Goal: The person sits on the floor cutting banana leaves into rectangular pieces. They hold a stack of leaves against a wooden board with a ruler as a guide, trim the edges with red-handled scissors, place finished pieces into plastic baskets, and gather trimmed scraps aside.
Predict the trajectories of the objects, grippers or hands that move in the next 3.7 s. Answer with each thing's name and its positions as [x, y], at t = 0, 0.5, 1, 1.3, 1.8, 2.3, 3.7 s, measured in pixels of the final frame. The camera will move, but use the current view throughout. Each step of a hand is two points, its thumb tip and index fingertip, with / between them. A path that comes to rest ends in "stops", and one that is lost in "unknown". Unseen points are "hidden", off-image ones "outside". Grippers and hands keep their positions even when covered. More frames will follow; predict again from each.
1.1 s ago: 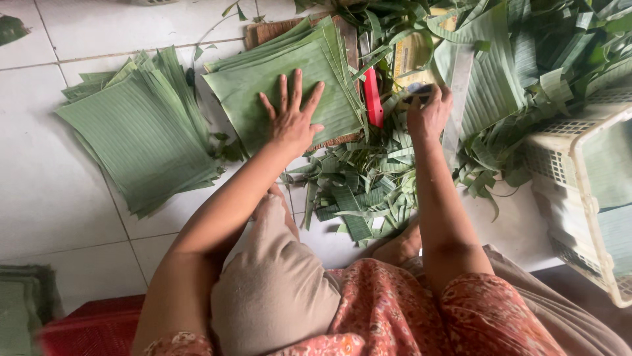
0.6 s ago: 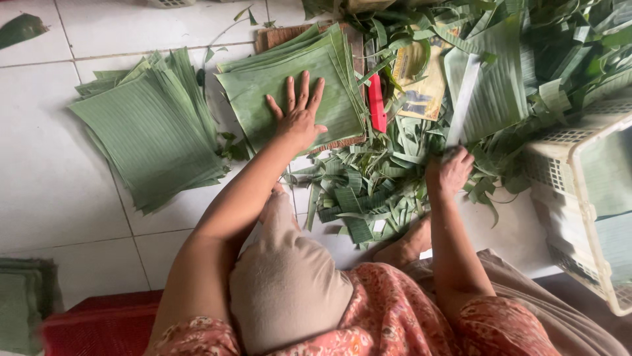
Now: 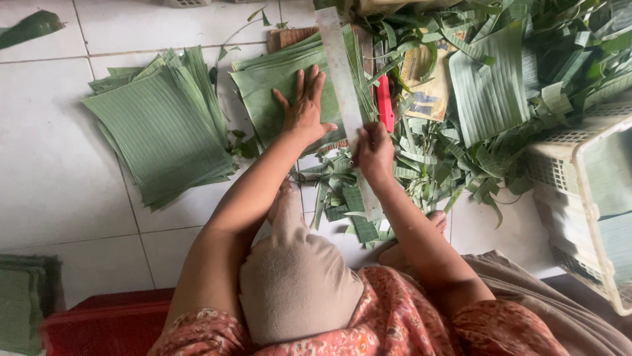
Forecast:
long metal ruler: [347, 104] [337, 114] stops
red-handled cutter: [384, 97] [384, 97] [384, 97] [384, 97] [384, 93] [375, 93] [337, 73]
right hand: [363, 132]/[364, 133] [367, 146]/[370, 148] [364, 226]/[369, 216] [400, 175]/[403, 168] [384, 107]/[396, 96] [371, 110]/[378, 106] [334, 88]/[342, 84]

